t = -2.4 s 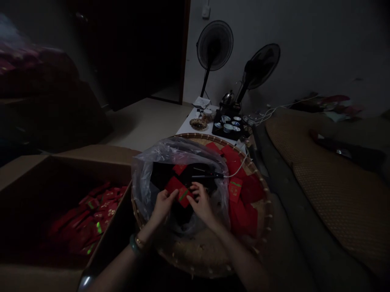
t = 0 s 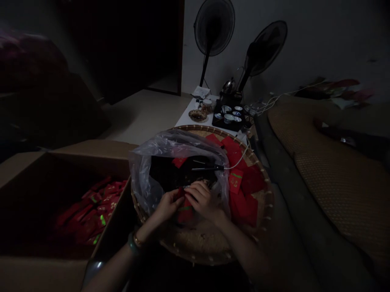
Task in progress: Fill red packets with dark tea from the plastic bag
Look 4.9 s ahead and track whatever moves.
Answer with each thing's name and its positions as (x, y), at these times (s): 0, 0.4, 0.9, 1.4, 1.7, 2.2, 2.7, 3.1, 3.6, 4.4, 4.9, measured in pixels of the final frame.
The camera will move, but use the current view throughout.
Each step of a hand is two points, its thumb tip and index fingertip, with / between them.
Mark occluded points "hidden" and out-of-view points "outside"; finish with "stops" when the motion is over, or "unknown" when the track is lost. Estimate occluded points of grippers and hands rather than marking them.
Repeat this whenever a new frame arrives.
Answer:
red tea packet with green stripe: (185, 205) (183, 204) (184, 201) (185, 199) (185, 199) (190, 184) (192, 191) (189, 197) (191, 192) stops
left hand: (187, 199)/(187, 197) (183, 198)/(188, 191) (182, 196)/(187, 187) (183, 196)/(187, 186) (183, 196)/(186, 185) (178, 181)/(179, 182) (189, 187)/(189, 182) (191, 192)/(192, 192) (187, 195)/(189, 196) (182, 201)/(186, 189) (176, 192)/(180, 192)
right hand: (188, 195)/(184, 191) (186, 196)/(186, 191) (188, 192)/(189, 187) (189, 190)/(191, 189) (190, 190)/(192, 185) (201, 181)/(201, 182) (197, 187)/(195, 180) (194, 190)/(192, 177) (197, 190)/(195, 191) (196, 195)/(189, 198) (198, 191)/(192, 193)

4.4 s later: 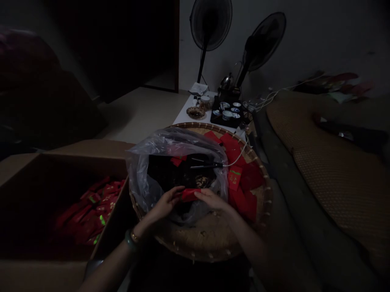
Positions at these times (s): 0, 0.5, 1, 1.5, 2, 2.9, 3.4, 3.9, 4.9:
left hand: (181, 199)/(185, 187) (175, 191)/(178, 190) (173, 191)/(175, 190) (177, 198)/(183, 185) (173, 192)/(176, 180) (172, 192)/(173, 181) (166, 188)/(170, 183) (167, 188)/(173, 183) (176, 190)/(181, 183)
right hand: (194, 193)/(188, 196) (196, 189)/(191, 191) (195, 183)/(190, 189) (177, 197)/(176, 201) (180, 179)/(175, 169) (181, 177)/(181, 172) (189, 176)/(185, 174) (194, 171)/(187, 174) (185, 192)/(179, 181)

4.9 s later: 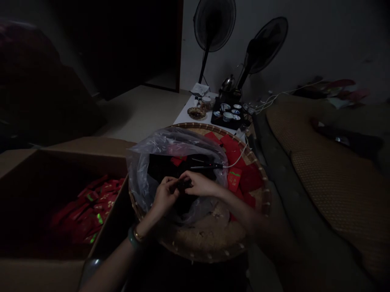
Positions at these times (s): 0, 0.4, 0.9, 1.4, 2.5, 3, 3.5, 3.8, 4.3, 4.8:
left hand: (177, 190)/(182, 183) (177, 190)/(182, 181) (175, 189)/(180, 179) (174, 187)/(178, 185) (175, 188)/(177, 188) (173, 187)/(175, 183) (175, 188)/(177, 175) (173, 188)/(179, 185) (175, 187)/(180, 182) (180, 196)/(181, 181)
right hand: (186, 192)/(180, 181) (184, 187)/(182, 183) (186, 193)/(179, 187) (185, 193)/(179, 191) (186, 177)/(185, 173) (187, 186)/(186, 184) (182, 188)/(181, 185) (183, 190)/(181, 187) (183, 198)/(181, 190) (187, 194)/(184, 194)

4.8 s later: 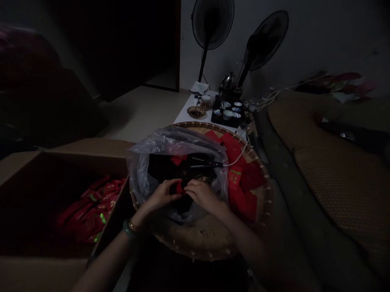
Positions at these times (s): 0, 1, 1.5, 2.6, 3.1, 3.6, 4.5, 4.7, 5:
red tea packet with green stripe: (180, 189) (185, 195) (183, 198) (187, 195) (190, 192) (189, 189) (189, 178) stops
left hand: (179, 195)/(181, 180) (183, 196)/(182, 191) (182, 193)/(181, 187) (188, 184)/(185, 184) (191, 185)/(189, 191) (195, 195)/(191, 193) (197, 179)/(194, 177) stops
right hand: (186, 193)/(183, 193) (194, 178)/(192, 174) (189, 189)/(184, 186) (190, 181)/(189, 180) (186, 179)/(192, 182) (190, 173)/(194, 180) (200, 167)/(199, 156) (202, 168)/(200, 156) (203, 169)/(201, 157)

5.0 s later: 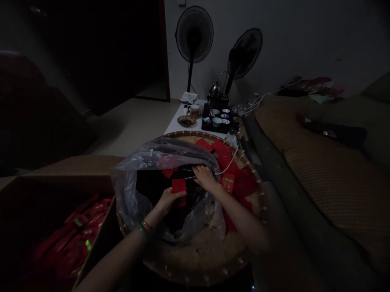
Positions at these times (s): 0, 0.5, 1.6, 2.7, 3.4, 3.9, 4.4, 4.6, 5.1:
red tea packet with green stripe: (179, 192) (181, 191) (192, 194) (190, 194) (189, 201) hidden hidden hidden hidden
red tea packet with green stripe: (169, 173) (169, 173) (169, 173) (169, 173) (169, 173) (167, 173) (165, 174) (166, 176) (174, 204)
left hand: (187, 192)/(185, 189) (190, 193)/(187, 189) (185, 185)/(194, 187) (186, 186)/(192, 187) (179, 186)/(183, 186) unknown
right hand: (196, 180)/(193, 168) (199, 183)/(194, 172) (197, 180)/(195, 174) (194, 176)/(193, 176) (192, 199)/(190, 196) (148, 185)/(145, 185) (166, 164)/(165, 162) (170, 186)/(167, 174) (177, 193)/(172, 183)

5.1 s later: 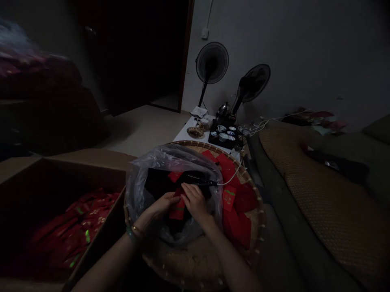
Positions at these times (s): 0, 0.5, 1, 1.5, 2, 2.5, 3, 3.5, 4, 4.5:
red tea packet with green stripe: (179, 204) (178, 208) (178, 207) (179, 206) (182, 201) (186, 198) (187, 203) (184, 205) (180, 203) (168, 192)
left hand: (182, 198)/(183, 199) (182, 201)/(182, 203) (183, 201)/(184, 201) (181, 200)/(183, 199) (183, 202)/(183, 204) (183, 202)/(184, 201) (182, 198)/(185, 206) (180, 196)/(183, 205) (177, 209)/(182, 196) (171, 192)/(168, 179)
right hand: (183, 194)/(180, 184) (183, 197)/(180, 189) (184, 197)/(181, 192) (184, 197)/(181, 191) (190, 193)/(188, 194) (186, 198)/(184, 198) (184, 203)/(181, 209) (186, 202)/(180, 207) (185, 196)/(177, 204) (179, 207)/(178, 189)

